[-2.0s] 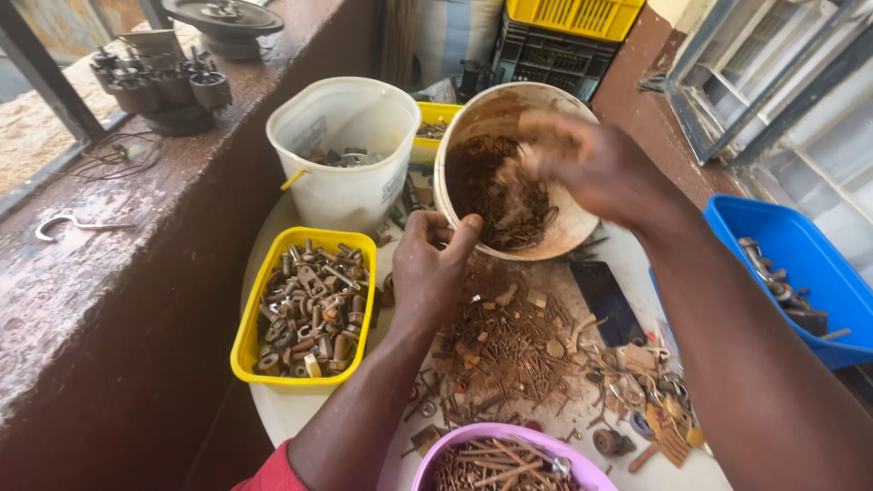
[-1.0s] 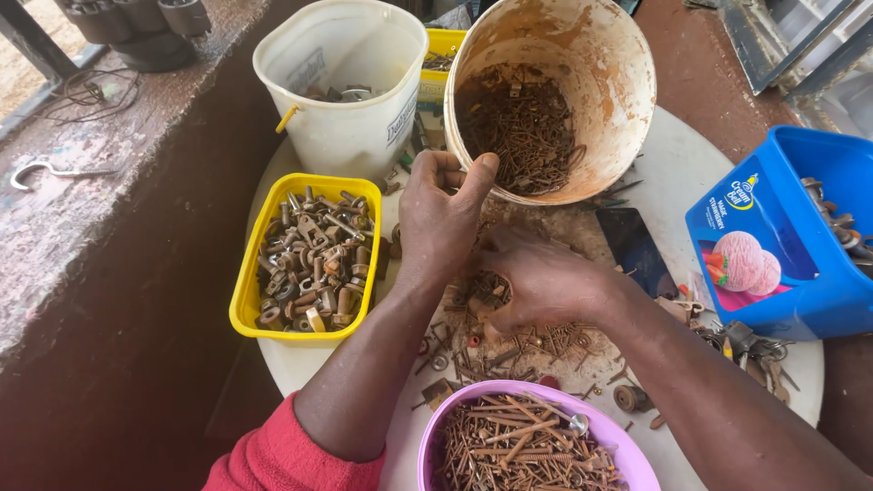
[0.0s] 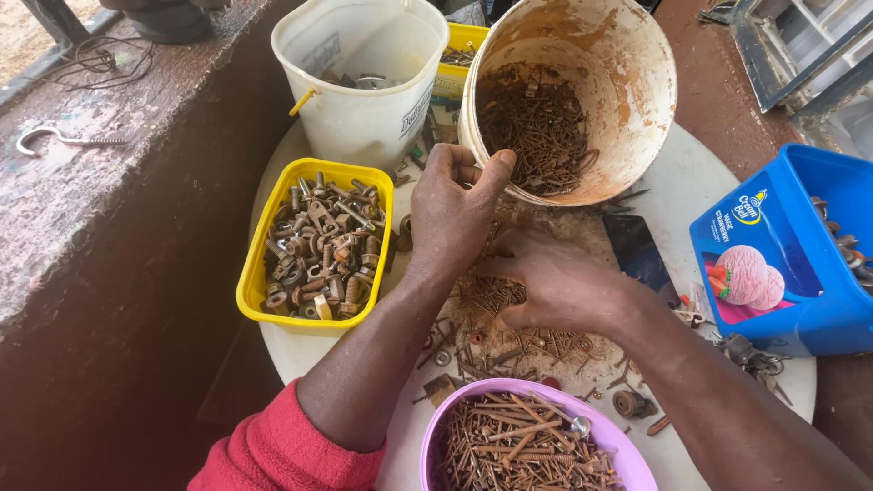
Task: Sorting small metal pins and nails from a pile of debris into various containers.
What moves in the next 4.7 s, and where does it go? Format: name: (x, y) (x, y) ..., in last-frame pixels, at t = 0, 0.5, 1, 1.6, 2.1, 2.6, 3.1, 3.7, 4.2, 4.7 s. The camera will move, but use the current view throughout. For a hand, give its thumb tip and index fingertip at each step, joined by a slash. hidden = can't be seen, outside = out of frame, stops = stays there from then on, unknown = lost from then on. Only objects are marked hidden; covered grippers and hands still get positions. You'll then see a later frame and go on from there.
rust-stained white bucket: (567, 102) (566, 102) (565, 99) (565, 100) (564, 98) (564, 96) (563, 91) (558, 86) (557, 83) (563, 106)
handful of rusty nails and debris: hidden hidden (495, 289) (552, 270) (560, 278) hidden hidden hidden hidden hidden
left hand: (503, 149)/(474, 161) (502, 152)/(473, 162) (501, 152)/(472, 160) (504, 154)/(474, 163) (503, 155)/(478, 172) (504, 151)/(480, 169) (500, 146)/(470, 160) (532, 96)/(472, 100) (529, 150)/(457, 138) (541, 153)/(458, 136)
right hand: (486, 319)/(473, 268) (496, 268)/(473, 269) (479, 302)/(471, 285) (564, 266)/(545, 251) (579, 273)/(556, 256) (631, 95)/(607, 68) (646, 235)/(632, 221) (628, 226)/(619, 216) (625, 234)/(617, 223) (632, 230)/(619, 219)

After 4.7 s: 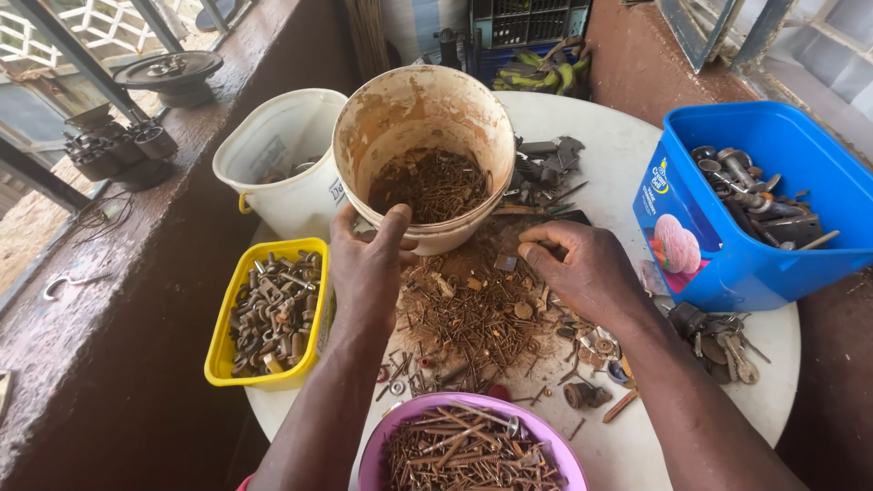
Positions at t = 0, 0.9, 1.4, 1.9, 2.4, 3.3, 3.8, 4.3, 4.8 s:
rust-stained white bucket: (424, 158) (440, 177) (440, 181) (443, 164) (474, 162) (423, 175) (423, 197) stops
left hand: (405, 204)/(356, 204) (399, 234)/(359, 213) (403, 239)/(354, 217) (416, 232)/(352, 200) (429, 237)/(376, 196) (388, 220)/(362, 216) (389, 223)/(363, 225) (369, 239)/(336, 238) (332, 395)/(342, 362)
right hand: (528, 240)/(523, 232) (505, 184)/(532, 157) (511, 190)/(518, 137) (511, 182)/(519, 128) (549, 189)/(549, 132) (480, 161)/(489, 114) (479, 175)/(484, 132) (530, 181)/(522, 167) (528, 260)/(518, 262)

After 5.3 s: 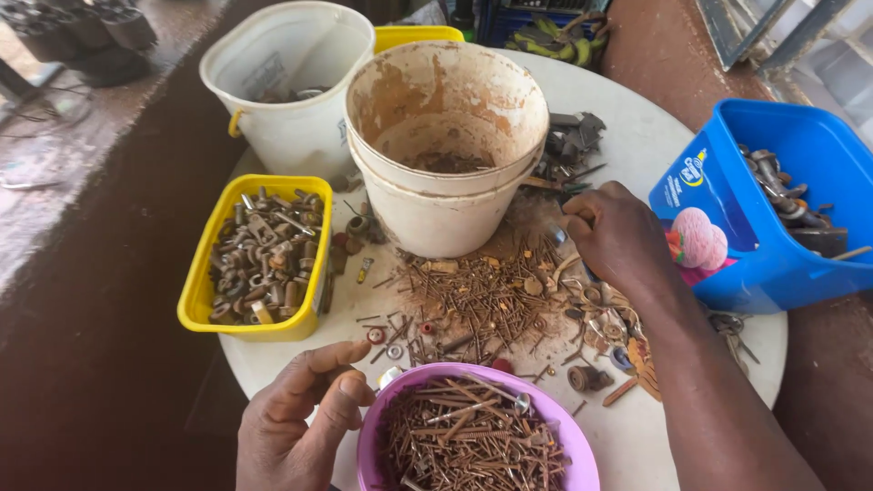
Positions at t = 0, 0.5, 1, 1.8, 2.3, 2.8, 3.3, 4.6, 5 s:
small red ring: (427, 329) (427, 329) (427, 329) (427, 329) (427, 329) (427, 329) (427, 329) (427, 329) (440, 315)
left hand: (355, 379)/(365, 351) (338, 377)/(348, 354) (343, 379)/(350, 355) (342, 379)/(351, 355) (345, 378)/(354, 356) (402, 318)/(410, 300) (460, 283)/(461, 279) (335, 379)/(342, 361) (336, 376)/(327, 388)
right hand: (573, 221)/(565, 215) (497, 325)/(492, 250) (541, 256)/(541, 228) (528, 271)/(514, 265) (530, 273)/(522, 274) (477, 282)/(481, 266) (500, 276)/(491, 249) (443, 316)/(429, 300) (450, 303)/(434, 300)

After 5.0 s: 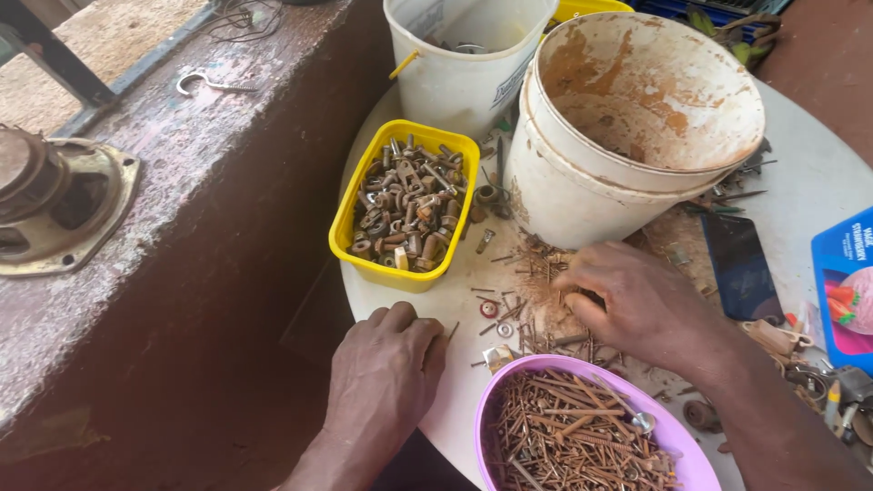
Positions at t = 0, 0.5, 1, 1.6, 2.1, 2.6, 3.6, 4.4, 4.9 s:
small red ring: (558, 304) (575, 291) (591, 279) (534, 317) stops
left hand: (445, 337)/(431, 346) (486, 340)/(484, 324) (473, 296)/(476, 307) (541, 247)/(516, 247) (548, 252)/(534, 249) (555, 272)/(570, 248) (543, 241)/(546, 241) (567, 287)/(563, 282) (561, 290)/(574, 283)
right hand: (575, 298)/(556, 290) (540, 310)/(544, 317) (617, 290)/(609, 278) (610, 284)/(620, 262) (638, 284)/(620, 266) (604, 344)/(616, 271) (563, 312)/(561, 263) (629, 346)/(623, 274) (633, 284)/(615, 257)

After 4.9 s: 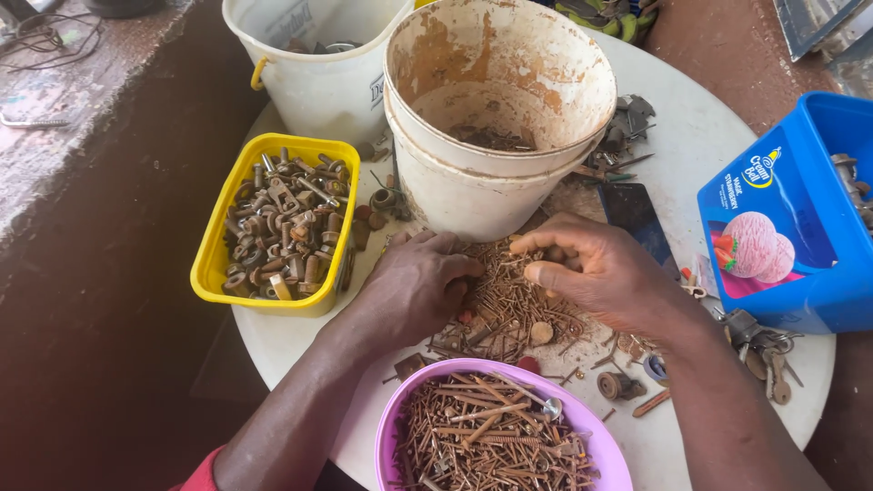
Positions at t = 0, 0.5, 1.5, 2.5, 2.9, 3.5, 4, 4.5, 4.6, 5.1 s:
left hand: (469, 286)/(482, 275) (490, 317)/(489, 257) (471, 255)/(482, 257) (428, 206)/(432, 212) (453, 239)/(452, 239) (459, 255)/(458, 264) (469, 294)/(455, 275) (453, 272)/(458, 269) (455, 276)/(460, 260) (468, 271)/(465, 264)
right hand: (531, 269)/(512, 245) (521, 306)/(514, 242) (530, 266)/(514, 251) (486, 253)/(475, 255) (515, 259)/(503, 247) (505, 271)/(493, 259) (526, 287)/(509, 254) (528, 272)/(514, 253) (531, 272)/(519, 249) (513, 266)/(487, 250)

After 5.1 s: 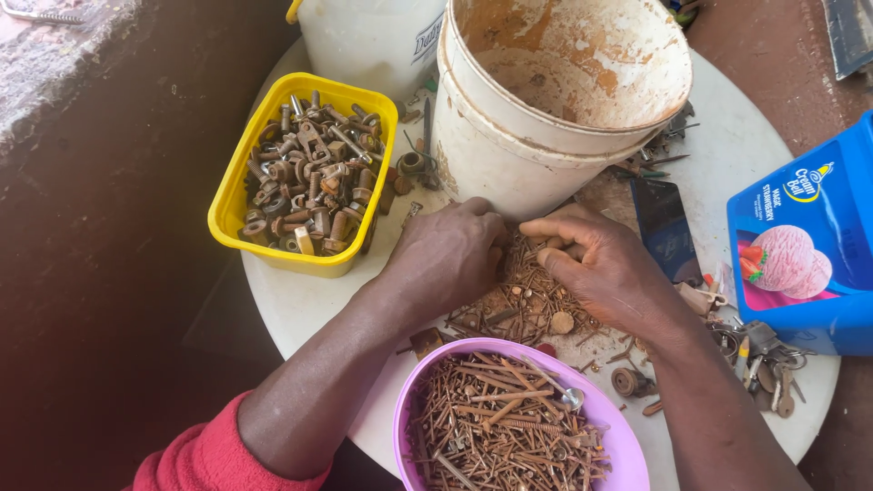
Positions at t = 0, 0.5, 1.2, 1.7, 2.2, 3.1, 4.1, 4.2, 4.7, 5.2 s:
left hand: (497, 253)/(494, 246) (486, 222)/(517, 228) (474, 200)/(490, 203) (477, 209)/(489, 206) (476, 205)/(490, 203) (477, 223)/(486, 212) (486, 246)/(482, 233) (480, 244)/(476, 233) (487, 251)/(487, 247) (495, 230)/(485, 231)
right hand: (546, 254)/(519, 234) (487, 262)/(503, 230) (561, 244)/(550, 226) (533, 264)/(523, 242) (578, 245)/(565, 228) (659, 7)/outside (562, 258)/(540, 238) (573, 254)/(548, 235) (560, 232)/(540, 227) (545, 228)/(524, 226)

